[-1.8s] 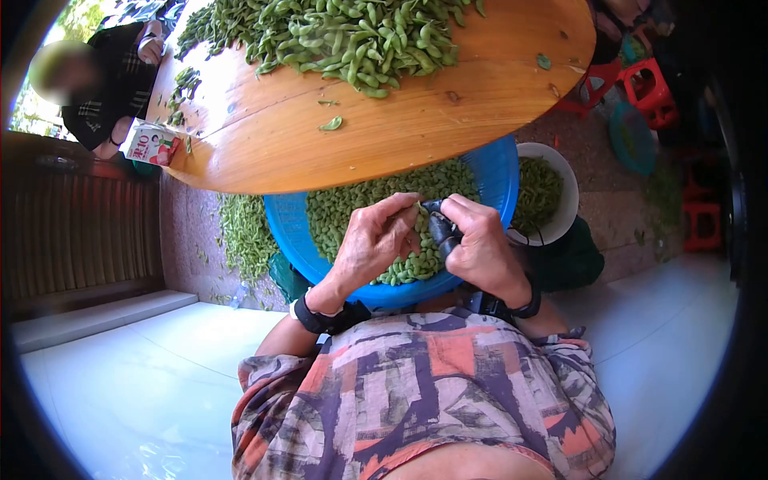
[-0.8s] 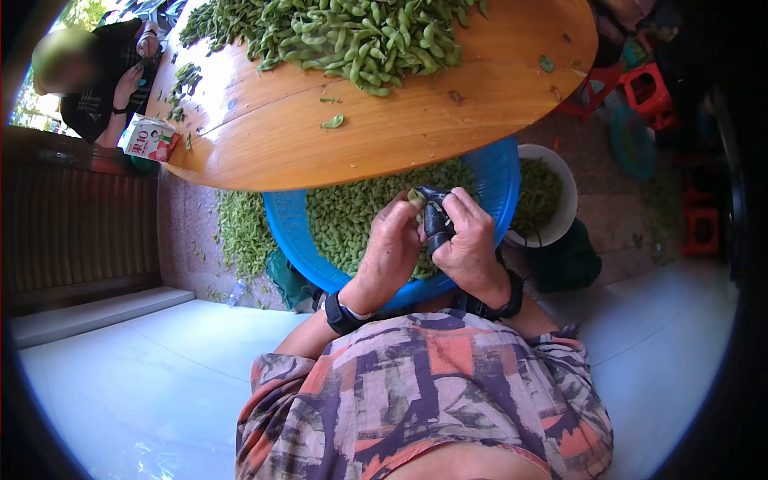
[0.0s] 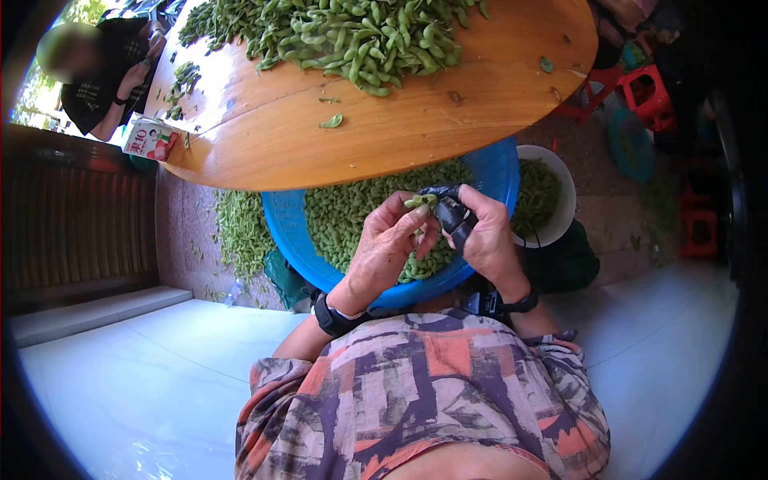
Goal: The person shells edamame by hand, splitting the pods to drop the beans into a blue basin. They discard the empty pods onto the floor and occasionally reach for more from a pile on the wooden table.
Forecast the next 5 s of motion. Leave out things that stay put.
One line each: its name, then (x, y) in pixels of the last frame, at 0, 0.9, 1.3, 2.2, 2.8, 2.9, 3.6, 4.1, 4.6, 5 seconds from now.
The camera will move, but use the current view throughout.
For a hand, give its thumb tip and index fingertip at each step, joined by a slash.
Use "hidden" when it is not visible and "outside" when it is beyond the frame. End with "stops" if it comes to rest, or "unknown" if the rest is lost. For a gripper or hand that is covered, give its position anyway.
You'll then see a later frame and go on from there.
green edamame pod: (420, 202) (461, 212) hidden hidden hidden hidden hidden hidden hidden hidden
green edamame pod: hidden hidden hidden (434, 185) (437, 219) (437, 207) (436, 211) (426, 212) (424, 213) (417, 206)
left hand: (420, 211)/(426, 208) (411, 229)/(411, 224) (245, 56)/(245, 54) (424, 204)/(419, 195) (417, 218)/(419, 213) (420, 210)/(421, 207) (431, 220)/(429, 227) (419, 225)/(425, 209) (419, 212)/(432, 222) (419, 217)/(434, 211)
right hand: (444, 216)/(437, 204) (494, 221)/(486, 209) (584, 218)/(580, 187) (457, 207)/(449, 210) (467, 209)/(450, 220) (457, 211)/(442, 212) (451, 223)/(441, 219) (444, 230)/(444, 219) (438, 233)/(437, 211) (440, 235)/(435, 214)

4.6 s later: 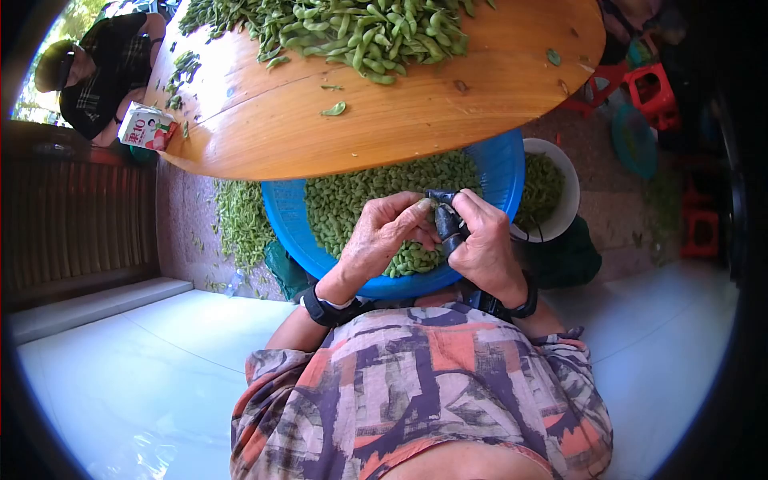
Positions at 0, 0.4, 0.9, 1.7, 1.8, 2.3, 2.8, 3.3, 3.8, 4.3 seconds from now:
green edamame pod: (430, 204) (423, 197) (434, 196) (432, 207) (429, 206) (412, 200) (423, 202) hidden hidden hidden
green edamame pod: (277, 61) (277, 61) (277, 61) (277, 61) (277, 61) (277, 61) (277, 61) (276, 62) (400, 163) (431, 201)
left hand: (425, 203)/(438, 213) (424, 208)/(439, 202) (432, 207)/(428, 211) (431, 230)/(414, 227) (427, 222)/(417, 220) (409, 206)/(426, 208) (411, 222)/(425, 212) (271, 66)/(274, 55) (385, 165)/(380, 159) (427, 205)/(409, 182)
right hand: (443, 225)/(443, 202) (446, 228)/(441, 205) (448, 207)/(441, 191) (447, 206)/(434, 200) (444, 200)/(430, 197) (429, 206)/(422, 193) (445, 202)/(437, 187) (591, 196)/(590, 166) (466, 187)/(435, 188) (458, 203)/(432, 195)

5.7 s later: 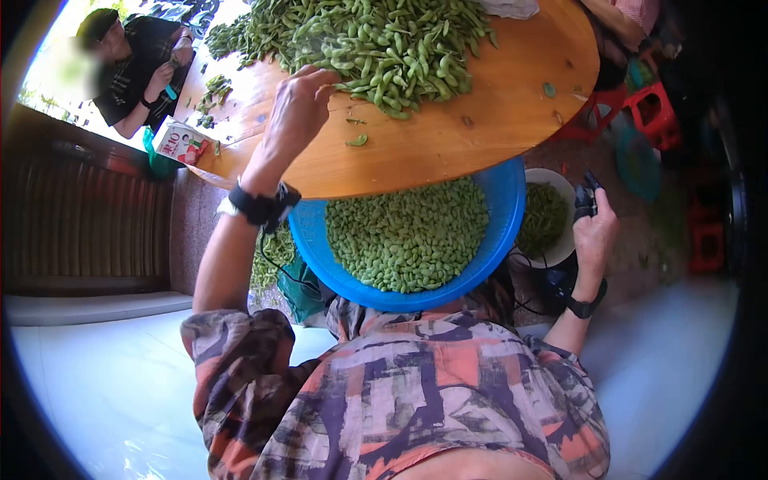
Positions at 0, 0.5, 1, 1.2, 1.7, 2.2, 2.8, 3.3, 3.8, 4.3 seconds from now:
green edamame pod: hidden (347, 101) (437, 189) (437, 204) (436, 225) (415, 223) hidden hidden hidden hidden
green edamame pod: hidden hidden hidden hidden hidden hidden hidden hidden (445, 213) (443, 229)
left hand: (330, 89)/(336, 79) (335, 108)/(349, 96) (428, 198)/(432, 199) (428, 211)/(430, 210) (435, 227)/(430, 235) (411, 230)/(404, 228) (461, 184)/(451, 179) (367, 95)/(364, 93) (432, 226)/(435, 222) (454, 246)/(453, 228)
right hand: (591, 215)/(590, 177) (530, 210)/(517, 179) (456, 207)/(433, 180) (460, 212)/(436, 198) (455, 238)/(447, 223) (445, 240)/(435, 215) (553, 193)/(530, 192) (571, 212)/(569, 182) (460, 229)/(454, 217) (463, 229)/(449, 228)

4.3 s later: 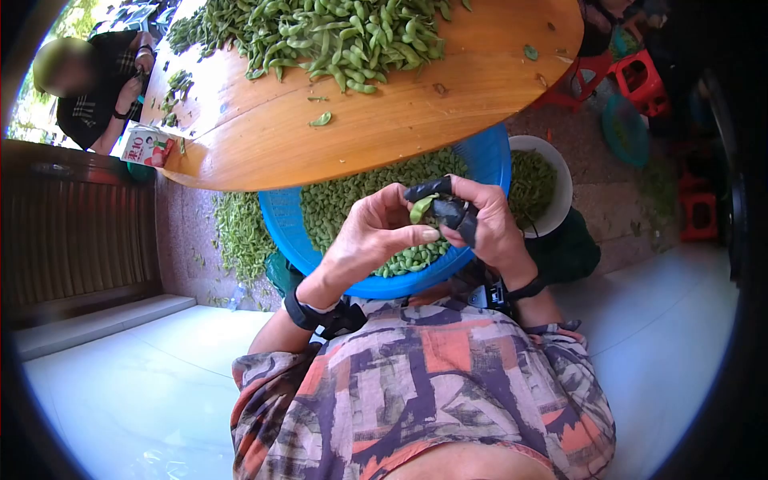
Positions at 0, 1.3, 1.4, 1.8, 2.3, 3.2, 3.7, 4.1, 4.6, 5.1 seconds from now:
green edamame pod: (420, 209) (405, 198) (410, 196) (423, 197) (425, 200) hidden hidden hidden hidden hidden
green edamame pod: hidden hidden hidden hidden hidden (353, 79) (420, 174) (425, 200) (414, 196) (401, 201)
left hand: (434, 227)/(431, 207) (402, 195)/(413, 196) (408, 198)/(423, 197) (416, 208)/(433, 203) (416, 215)/(429, 211) (353, 99)/(347, 92) (416, 188)/(408, 187) (413, 204)/(420, 185) (408, 200)/(420, 190) (396, 202)/(413, 181)
right hand: (443, 207)/(427, 207) (434, 210)/(419, 190) (436, 209)/(423, 187) (455, 180)/(431, 184) (451, 186)/(435, 193) (496, 174)/(484, 150) (446, 178)/(421, 182) (450, 200)/(435, 211) (438, 219)/(429, 205) (427, 226)/(415, 202)

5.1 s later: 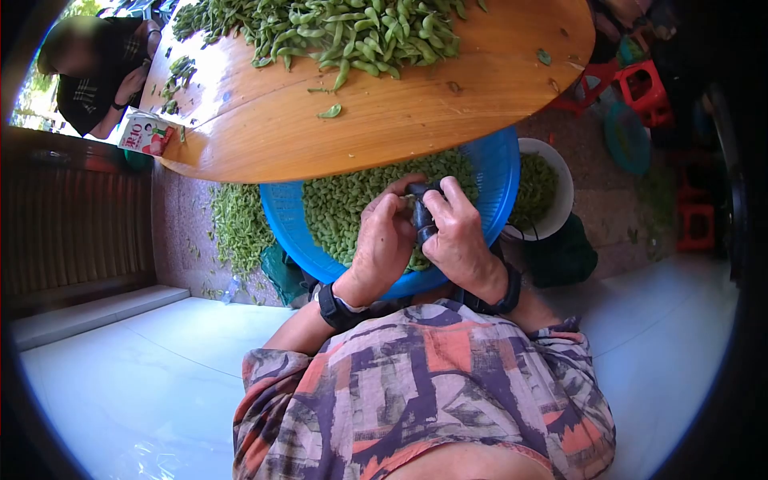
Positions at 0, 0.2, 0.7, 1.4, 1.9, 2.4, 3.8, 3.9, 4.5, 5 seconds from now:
green edamame pod: (408, 199) (406, 199) (416, 191) (434, 182) (442, 182) hidden hidden hidden hidden hidden
green edamame pod: (342, 76) (342, 76) (342, 76) (342, 76) (342, 76) (342, 76) hidden hidden (430, 177) (437, 196)
left hand: (402, 200)/(420, 179) (402, 201)/(417, 173) (408, 193)/(417, 175) (417, 198)/(418, 189) (429, 215)/(436, 207) (436, 219)/(442, 212) (333, 98)/(343, 91) (329, 77)/(330, 72) (424, 194)/(423, 183) (433, 204)/(430, 201)
right hand: (433, 226)/(423, 201) (429, 218)/(422, 202) (436, 203)/(434, 196) (446, 209)/(437, 187) (463, 210)/(446, 181) (502, 202)/(503, 188) (593, 194)/(585, 171) (586, 197)/(578, 169) (461, 195)/(439, 166) (465, 202)/(453, 189)

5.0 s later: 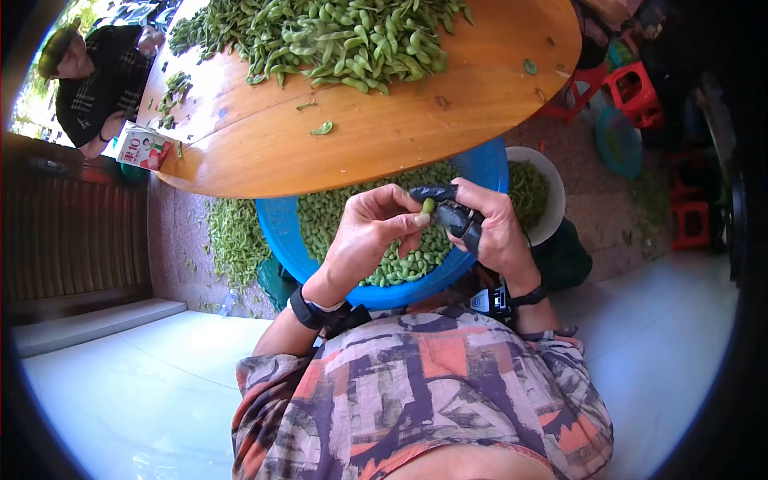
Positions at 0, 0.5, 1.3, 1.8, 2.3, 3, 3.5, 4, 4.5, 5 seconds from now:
green edamame pod: (427, 208) (414, 204) (410, 204) (405, 207) (464, 186) hidden hidden hidden hidden hidden
green edamame pod: hidden hidden hidden hidden hidden hidden (361, 92) (430, 176) (456, 153) (512, 160)
left hand: (423, 216)/(419, 213) (422, 209)/(416, 223) (404, 203)/(419, 204) (397, 202)/(417, 198) (415, 226)/(431, 212) (339, 102)/(353, 77) (350, 104)/(360, 86) (419, 183)/(420, 181) (440, 159)/(446, 161) (490, 166)/(494, 170)
right hand: (454, 213)/(442, 201) (440, 218)/(433, 205) (436, 227)/(430, 206) (437, 224)/(426, 201) (490, 204)/(486, 200) (539, 193)/(534, 168) (488, 197)/(476, 170) (450, 185)/(429, 162) (488, 150)/(458, 144) (542, 161)/(517, 157)

